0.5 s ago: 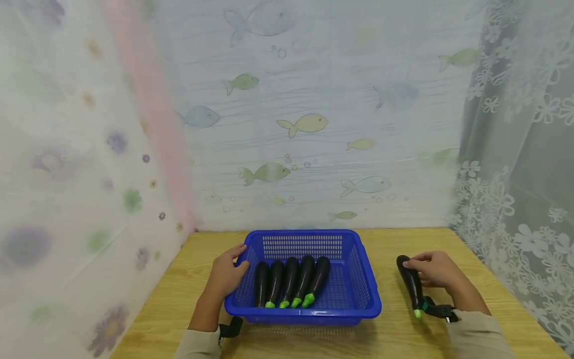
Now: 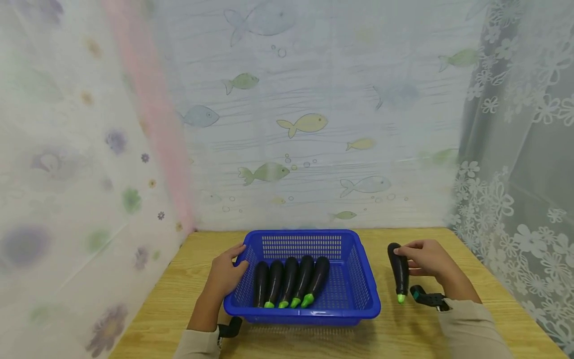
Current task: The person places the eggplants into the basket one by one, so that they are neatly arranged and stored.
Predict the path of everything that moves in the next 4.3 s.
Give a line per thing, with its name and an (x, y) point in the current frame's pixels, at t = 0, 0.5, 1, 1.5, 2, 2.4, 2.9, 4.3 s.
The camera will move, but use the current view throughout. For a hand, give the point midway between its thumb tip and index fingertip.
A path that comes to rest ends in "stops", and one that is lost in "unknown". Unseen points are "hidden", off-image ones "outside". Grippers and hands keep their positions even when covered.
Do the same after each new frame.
dark purple eggplant with green stem: (399, 269) (387, 259) (372, 254) (350, 256) (337, 263) (333, 273) (333, 280) (334, 283)
right hand: (396, 249) (384, 239) (368, 232) (348, 234) (339, 243) (334, 254) (331, 259) (326, 256)

